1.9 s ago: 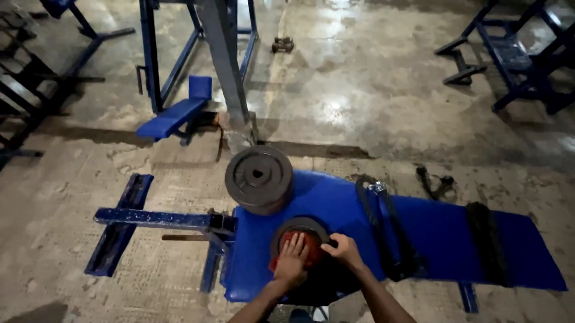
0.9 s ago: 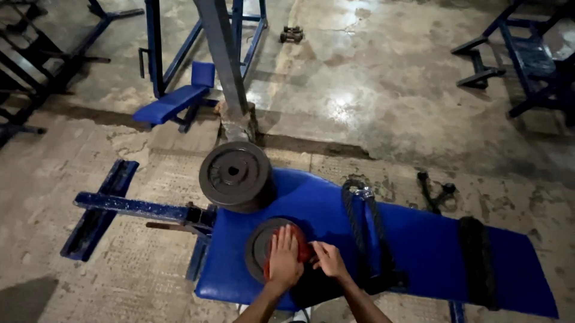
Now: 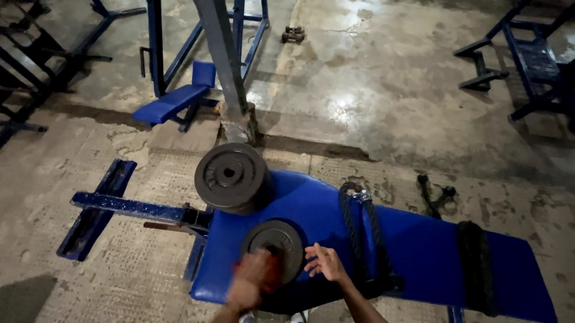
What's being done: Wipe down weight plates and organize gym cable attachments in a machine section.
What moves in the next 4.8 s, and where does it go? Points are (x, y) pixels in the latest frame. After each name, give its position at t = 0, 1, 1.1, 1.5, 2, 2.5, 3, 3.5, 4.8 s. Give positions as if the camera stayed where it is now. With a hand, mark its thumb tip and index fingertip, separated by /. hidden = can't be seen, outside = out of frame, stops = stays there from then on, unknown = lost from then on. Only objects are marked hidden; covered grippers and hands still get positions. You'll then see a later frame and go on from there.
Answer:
dark round weight plate: (273, 251) (271, 249) (270, 253) (275, 250) (274, 254) (272, 251) (274, 252) (275, 256) (281, 267)
red cleaning cloth: (260, 270) (286, 250) (291, 266) (253, 254) (253, 271) (283, 266) (253, 247) (243, 243) (296, 299)
left hand: (260, 280)/(263, 258) (298, 265)/(295, 238) (301, 282)/(301, 255) (264, 266)/(259, 241) (254, 290)/(258, 267) (294, 290)/(294, 260) (262, 262)/(246, 236) (261, 247)/(249, 235) (288, 309)/(292, 286)
right hand: (318, 242)/(308, 249) (321, 240)/(310, 248) (321, 239)/(311, 246) (319, 240)/(309, 248) (319, 243)/(310, 250) (313, 248)/(308, 249) (311, 250)/(306, 251) (306, 254)/(306, 252) (312, 264)/(315, 270)

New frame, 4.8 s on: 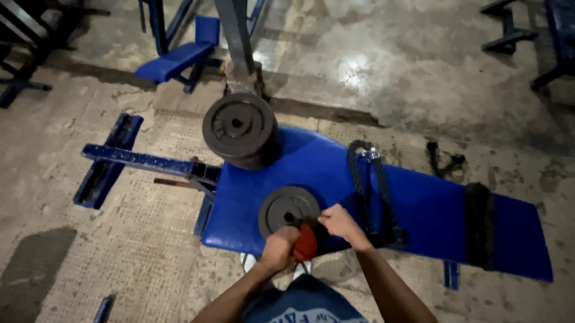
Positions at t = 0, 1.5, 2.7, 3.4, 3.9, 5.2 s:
dark round weight plate: (289, 215) (292, 216) (295, 213) (302, 206) (257, 164) (239, 118)
red cleaning cloth: (304, 243) (296, 199) (238, 207) stops
left hand: (295, 252)/(300, 232) (306, 220)/(304, 194) (279, 219)/(259, 215) (292, 203)/(286, 191) (232, 155)/(223, 160) (227, 97)/(219, 85)
right hand: (319, 214)/(322, 220) (329, 219)/(328, 218) (313, 210)/(326, 212) (326, 205)/(319, 207) (291, 165)/(290, 173) (267, 126)/(274, 141)

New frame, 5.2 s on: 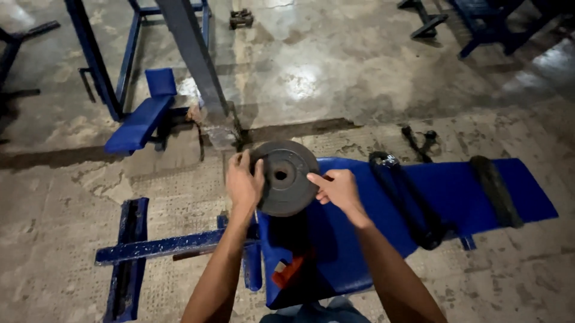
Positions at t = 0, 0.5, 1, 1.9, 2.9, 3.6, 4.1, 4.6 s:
dark round weight plate: (281, 177) (267, 163) stops
left hand: (262, 161)/(247, 150) (374, 241)/(360, 211) outside/(484, 300) outside outside outside outside/(566, 91) (519, 86)/(497, 95)
right hand: (310, 176)/(318, 187) (396, 244)/(397, 228) outside outside outside outside outside (517, 84)/(494, 83)

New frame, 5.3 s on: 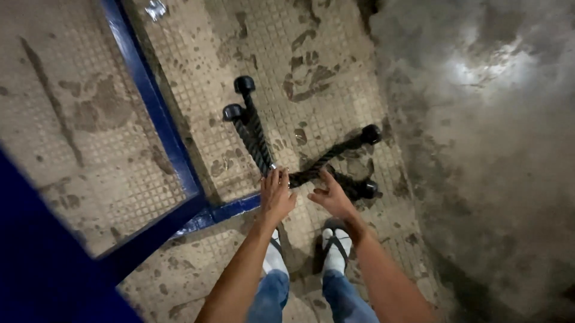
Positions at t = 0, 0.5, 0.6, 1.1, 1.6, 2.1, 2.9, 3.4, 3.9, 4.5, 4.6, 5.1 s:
black tricep rope attachment: (254, 136) (256, 141) (257, 142) (256, 184) hidden hidden hidden hidden hidden hidden hidden hidden
left hand: (295, 193)/(285, 167) (292, 199)/(289, 179) (296, 194)/(295, 174) (327, 245)/(303, 201) unknown
right hand: (310, 194)/(323, 170) (308, 201)/(319, 172) (309, 207)/(323, 173) (320, 227)/(316, 190) unknown

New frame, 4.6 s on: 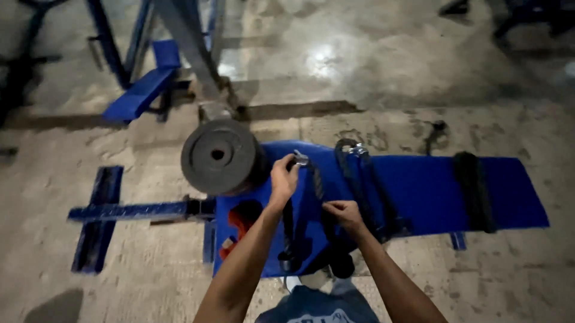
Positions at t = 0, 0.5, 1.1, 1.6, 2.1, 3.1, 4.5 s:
black tricep rope attachment: (367, 187) (367, 187) (367, 187) (362, 187) (339, 185) (327, 194) (327, 194)
black tricep rope attachment: (305, 197) (295, 192) (296, 190) (294, 192) (294, 192) (294, 192) hidden
left hand: (298, 167)/(295, 158) (289, 202)/(280, 180) (300, 196)/(294, 179) (366, 202)/(348, 189) (327, 202)/(310, 193) (366, 204)/(351, 174) outside
right hand: (324, 208)/(324, 207) (313, 205)/(318, 195) (326, 190)/(329, 190) (382, 198)/(391, 191) (349, 197)/(357, 195) (364, 215)/(372, 205) outside

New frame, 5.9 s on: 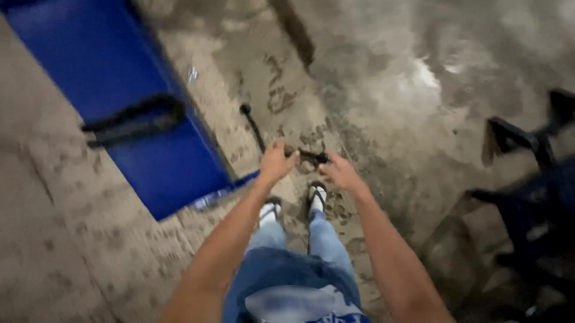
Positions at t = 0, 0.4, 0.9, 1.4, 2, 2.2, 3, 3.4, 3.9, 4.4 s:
black tricep rope attachment: (270, 148) (270, 148) (276, 152) (284, 154) (300, 175) (282, 193) (68, 284) outside outside outside
left hand: (297, 154)/(281, 139) (287, 144)/(270, 133) (277, 159)/(276, 149) (284, 158)/(286, 153) (304, 179)/(297, 172) (285, 199)/(277, 186) (59, 291)/(58, 273) outside outside outside
right hand: (322, 167)/(325, 155) (299, 151)/(303, 139) (280, 159)/(282, 147) (292, 158)/(291, 154) (301, 177)/(304, 175) (287, 204)/(287, 196) (79, 288)/(74, 276) outside outside outside

